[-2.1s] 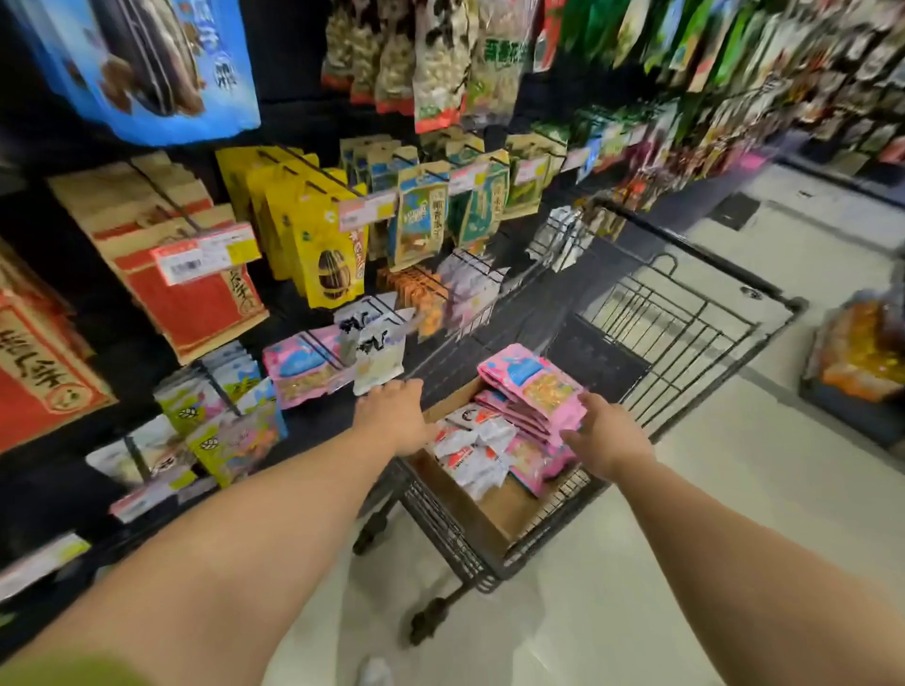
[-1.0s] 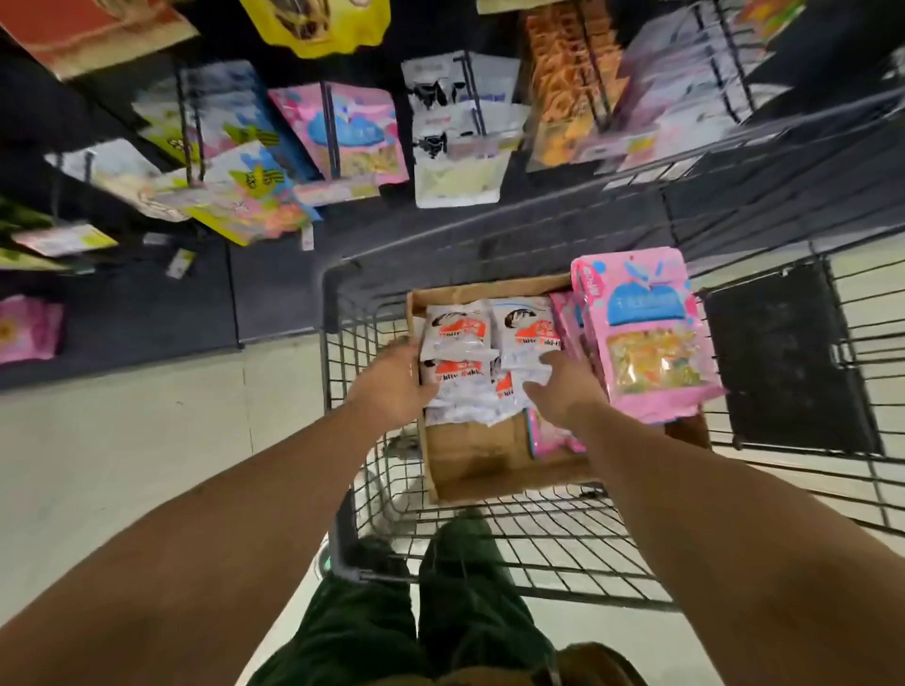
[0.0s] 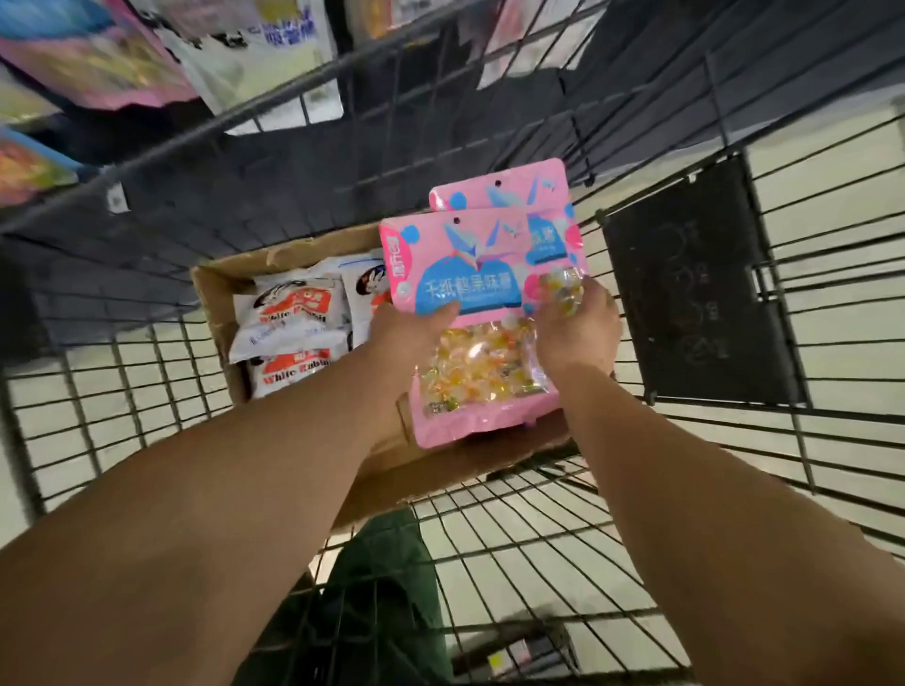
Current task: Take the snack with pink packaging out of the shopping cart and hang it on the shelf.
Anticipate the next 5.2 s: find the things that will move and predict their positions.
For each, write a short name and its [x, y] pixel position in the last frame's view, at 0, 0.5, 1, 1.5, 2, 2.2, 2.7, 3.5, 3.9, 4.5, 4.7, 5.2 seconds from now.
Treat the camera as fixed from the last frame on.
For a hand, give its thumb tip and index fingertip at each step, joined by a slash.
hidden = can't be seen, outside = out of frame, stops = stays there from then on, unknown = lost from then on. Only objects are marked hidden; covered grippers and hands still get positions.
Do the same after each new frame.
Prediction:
light pink candy bag with blue crane: [468, 325] [404, 332] [374, 349] outside hidden hidden hidden hidden hidden hidden hidden hidden
light pink candy bag with blue crane: [526, 226] [514, 285] [508, 321] outside hidden hidden hidden hidden hidden hidden hidden hidden
left hand: [470, 298]/[434, 308] [393, 312]/[370, 322] [356, 332]/[333, 335] outside unknown
right hand: [555, 291]/[582, 277] [506, 306]/[552, 283] [518, 315]/[526, 307] outside/[19, 387] unknown

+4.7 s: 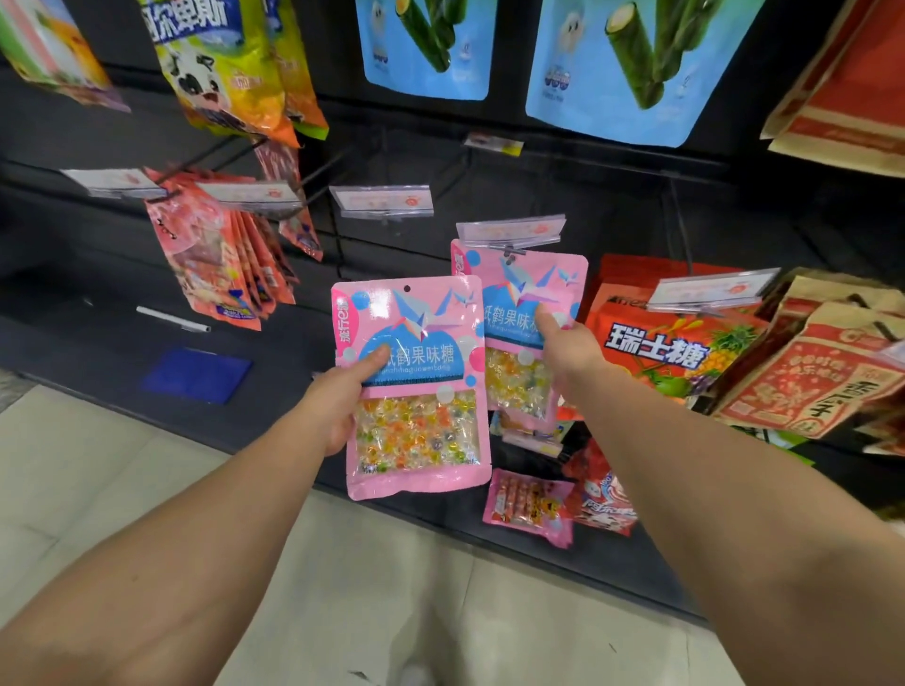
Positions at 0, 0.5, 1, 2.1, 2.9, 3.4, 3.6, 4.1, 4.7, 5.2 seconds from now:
light pink candy bag with blue crane: [413, 386] [483, 362] [494, 358] [496, 286] stops
light pink candy bag with blue crane: [520, 334] [462, 237] hidden hidden hidden hidden hidden hidden hidden hidden
left hand: [394, 350]/[392, 363] [468, 326]/[463, 338] [482, 318]/[472, 335] [790, 514]/[749, 443] outside outside outside outside outside outside
right hand: [537, 305]/[544, 331] [525, 345]/[529, 358] [536, 338]/[540, 346] [819, 525]/[856, 479] unknown

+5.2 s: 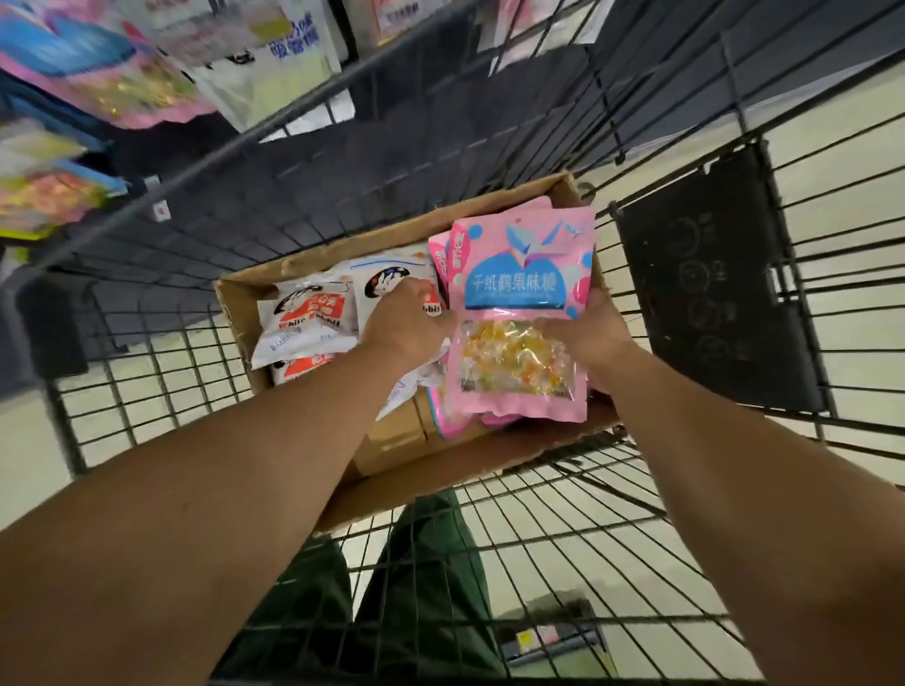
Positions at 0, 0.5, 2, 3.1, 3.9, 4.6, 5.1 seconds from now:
light pink candy bag with blue crane: [520, 314] [454, 353] [63, 425] outside outside outside outside
light pink candy bag with blue crane: [443, 257] [443, 257] [184, 383] hidden outside outside outside
left hand: [465, 305]/[431, 290] [447, 294]/[421, 299] outside unknown
right hand: [529, 322]/[552, 300] [515, 318]/[520, 310] [131, 291]/[116, 344] unknown

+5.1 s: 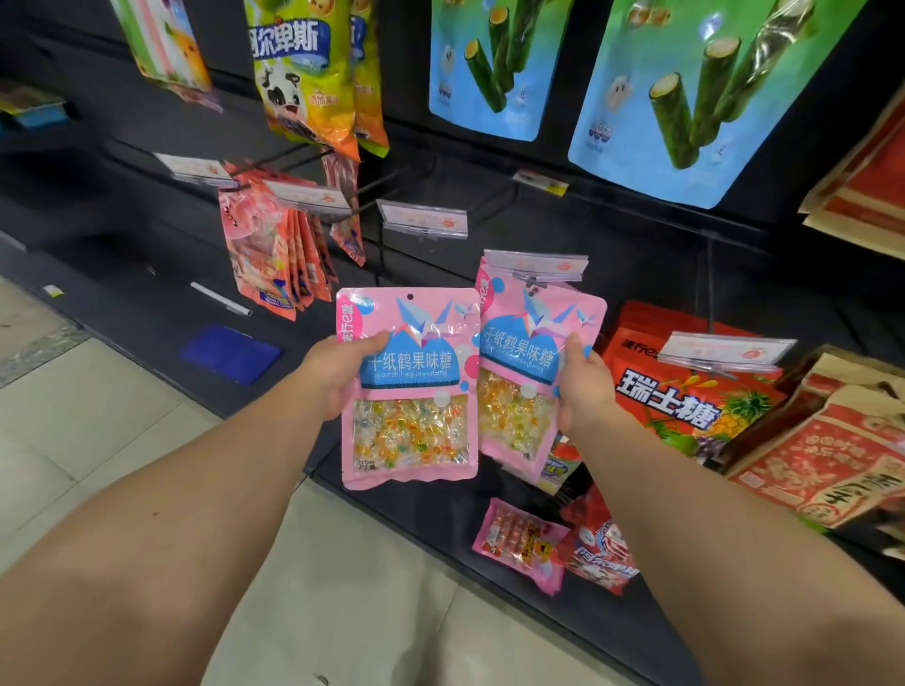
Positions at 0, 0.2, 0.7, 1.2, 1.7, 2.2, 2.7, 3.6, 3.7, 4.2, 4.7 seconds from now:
light pink candy bag with blue crane: [409, 386] [420, 394] [501, 382] [503, 380] [520, 357] stops
light pink candy bag with blue crane: [529, 371] [536, 350] [570, 290] hidden hidden hidden hidden hidden hidden hidden hidden
left hand: [392, 339]/[388, 341] [405, 345]/[401, 348] [489, 336]/[478, 334] [500, 329]/[483, 330] [502, 321]/[483, 327] [540, 382]/[501, 340] outside unknown
right hand: [570, 335]/[559, 352] [565, 338]/[567, 367] [538, 349]/[547, 349] [549, 338]/[558, 346] [549, 336]/[567, 347] [608, 415]/[640, 391] outside unknown

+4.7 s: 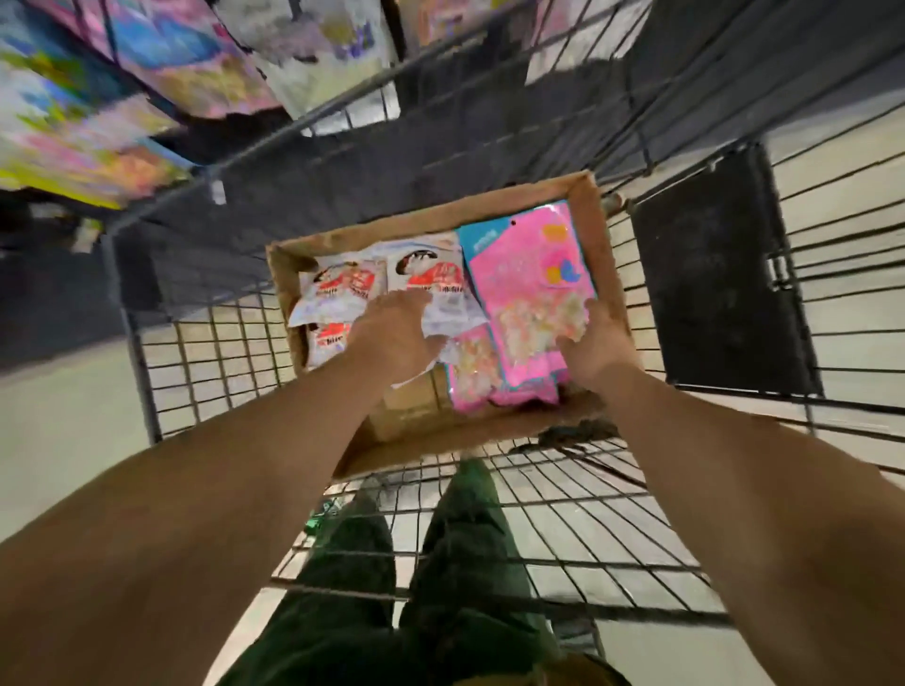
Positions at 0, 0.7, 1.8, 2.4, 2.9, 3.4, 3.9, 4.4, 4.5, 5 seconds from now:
bright pink candy bag with teal trim: [530, 290] [520, 300] [397, 350] [390, 358] [250, 325] outside outside outside outside outside
bright pink candy bag with teal trim: hidden hidden [505, 322] [566, 314] [443, 306] outside outside outside outside outside
left hand: [444, 335]/[422, 294] [447, 338]/[439, 299] [395, 317]/[368, 331] [390, 321]/[358, 332] [182, 284]/[206, 272] outside unknown
right hand: [556, 339]/[586, 303] [521, 318]/[575, 310] [517, 316]/[558, 302] [577, 293]/[589, 292] [449, 275]/[467, 287] outside unknown

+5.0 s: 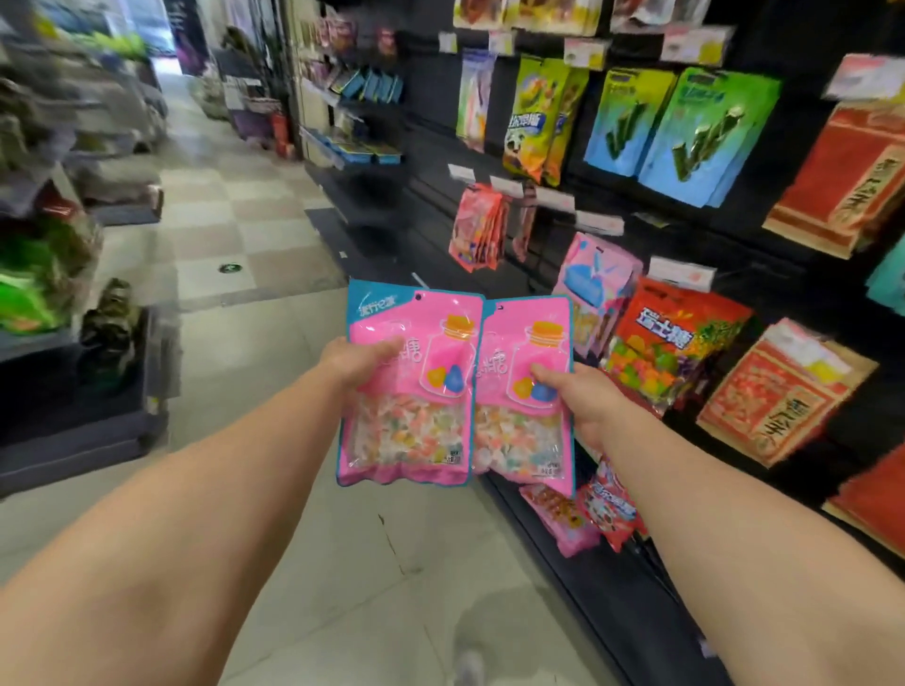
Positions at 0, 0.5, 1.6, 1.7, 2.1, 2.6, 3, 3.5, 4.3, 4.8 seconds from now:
bright pink candy bag with teal trim: [410, 383] [411, 293] [466, 250] [467, 252] [463, 251] [445, 242] [444, 245] [449, 249] [483, 242] [488, 242]
bright pink candy bag with teal trim: [523, 393] [493, 298] [523, 259] [524, 260] [512, 258] [494, 239] [497, 243] [513, 237] [528, 204] hidden
left hand: [399, 343]/[384, 356] [410, 261]/[399, 271] [475, 225]/[472, 234] [476, 226]/[473, 236] [470, 227]/[470, 234] [450, 220]/[447, 226] [448, 224]/[446, 230] [453, 226]/[452, 234] [492, 220]/[486, 231] [496, 211]/[488, 230]
right hand: [526, 370]/[525, 369] [498, 277]/[498, 283] [542, 244]/[541, 250] [543, 246]/[541, 250] [526, 242]/[527, 247] [506, 225]/[505, 231] [508, 228]/[509, 237] [513, 244]/[528, 263] [508, 229]/[507, 229] [513, 231]/[512, 232]

